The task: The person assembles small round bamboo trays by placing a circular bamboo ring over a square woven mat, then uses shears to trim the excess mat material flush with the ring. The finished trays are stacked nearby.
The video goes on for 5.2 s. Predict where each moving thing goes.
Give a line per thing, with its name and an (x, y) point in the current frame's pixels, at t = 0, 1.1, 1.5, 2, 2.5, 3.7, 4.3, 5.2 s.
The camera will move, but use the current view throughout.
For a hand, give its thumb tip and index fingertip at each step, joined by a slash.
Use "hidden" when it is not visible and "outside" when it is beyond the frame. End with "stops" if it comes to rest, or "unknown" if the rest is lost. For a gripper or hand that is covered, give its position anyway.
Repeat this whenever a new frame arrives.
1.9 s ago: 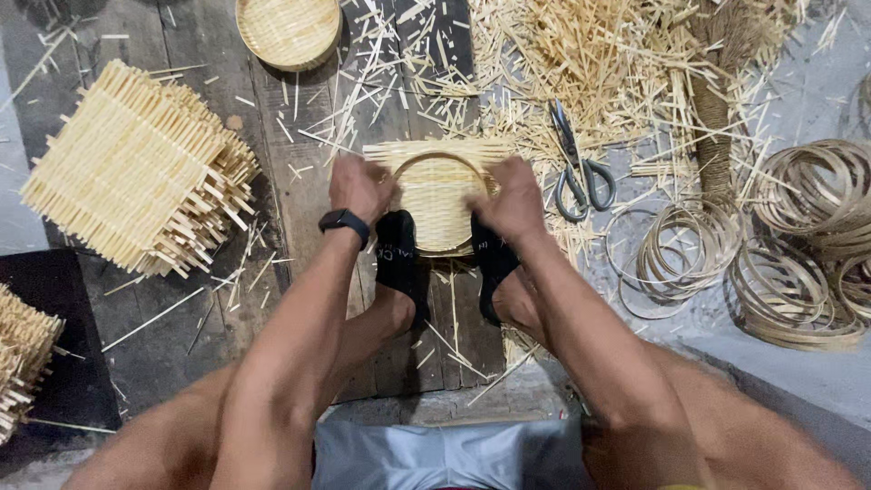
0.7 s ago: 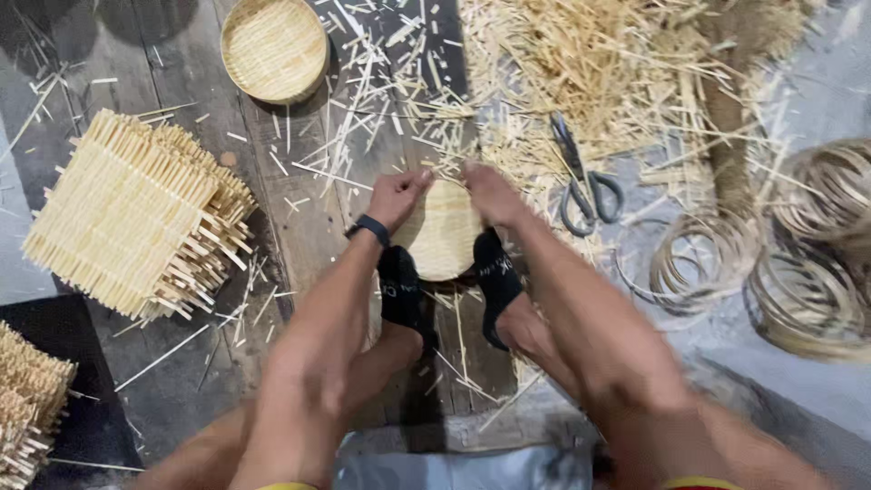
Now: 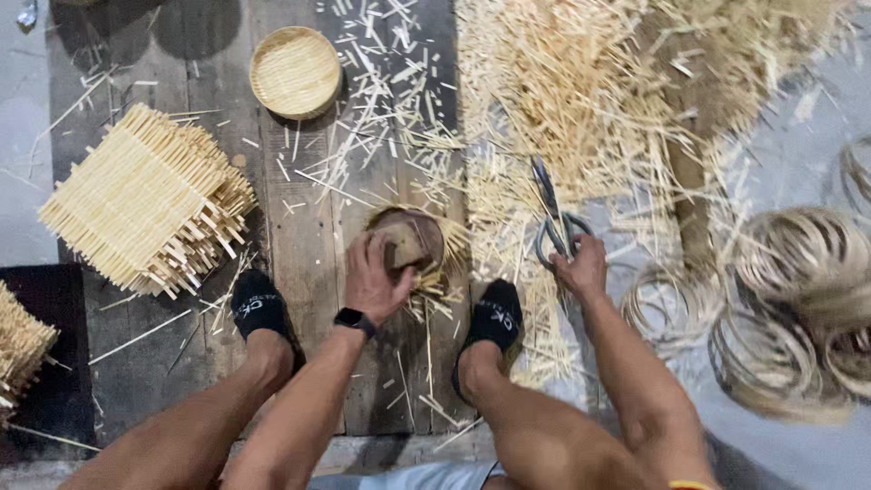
round wooden mold with block handle: (406, 242) (422, 246) (427, 252) (427, 256) (426, 255) (426, 257) (426, 256) (425, 265)
metal shears: (555, 218) (502, 269) (499, 257) (499, 250) (476, 243) (485, 245) stops
left hand: (412, 272)/(384, 236) (440, 269)/(418, 225) (445, 279)/(414, 225) (430, 286)/(433, 227) (433, 281)/(418, 226) (427, 287)/(442, 251) (432, 284)/(425, 225) (414, 288)/(448, 247)
right hand: (546, 253)/(572, 235) (487, 284)/(508, 295) (517, 268)/(532, 263) (505, 265)/(527, 251) (496, 261)/(519, 247) (508, 256)/(517, 235) (506, 253)/(520, 243) (511, 249)/(521, 247)

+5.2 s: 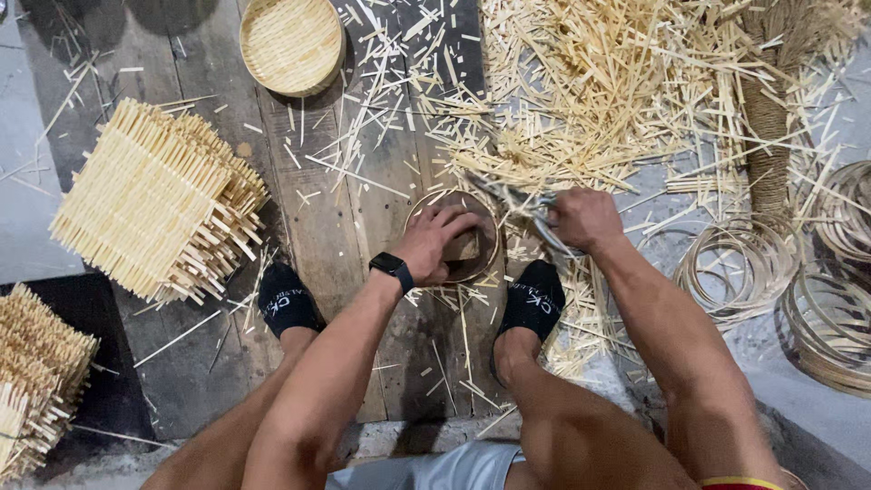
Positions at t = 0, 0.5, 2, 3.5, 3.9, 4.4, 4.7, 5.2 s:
round woven bamboo tray with ring rim: (453, 238) (463, 243) (460, 234) (423, 220) (419, 174) (287, 24) (288, 27) (284, 20)
round wooden mold with block handle: (455, 240) (462, 244) (460, 233) (510, 251) (533, 255) (569, 271) (551, 259) (454, 214)
metal shears: (524, 208) (594, 177) stops
left hand: (445, 268)/(480, 222) (438, 193)/(431, 203) (448, 264)/(450, 268) (386, 243)/(378, 229) (392, 218)/(411, 200) (319, 88)/(327, 68) (315, 82)/(319, 60) (410, 202)/(411, 197)
right hand: (549, 214)/(560, 211) (514, 227)/(518, 214) (496, 254)/(500, 261) (533, 273)/(526, 240) (555, 277)/(549, 247) (588, 291)/(586, 266) (579, 284)/(573, 253) (488, 201)/(479, 202)

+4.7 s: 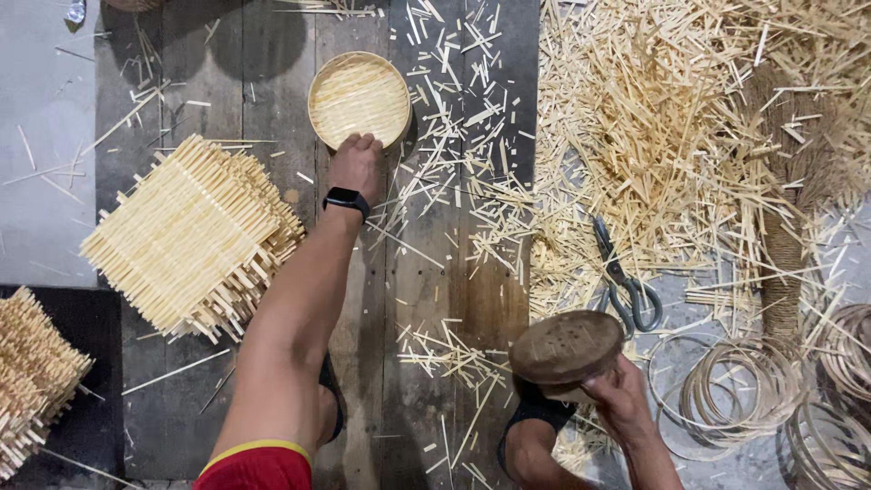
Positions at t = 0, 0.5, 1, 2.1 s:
round wooden mold with block handle: (566, 351) (481, 293) (475, 285) hidden
square woven bamboo mat: (177, 235) (177, 235) (181, 221) (471, 307)
left hand: (370, 149)/(378, 131) (438, 273)/(438, 267) (253, 261)/(239, 235) (420, 304)/(414, 291)
right hand: (591, 382)/(587, 348) (515, 288)/(504, 284) (513, 304)/(508, 318) (519, 323)/(521, 313)

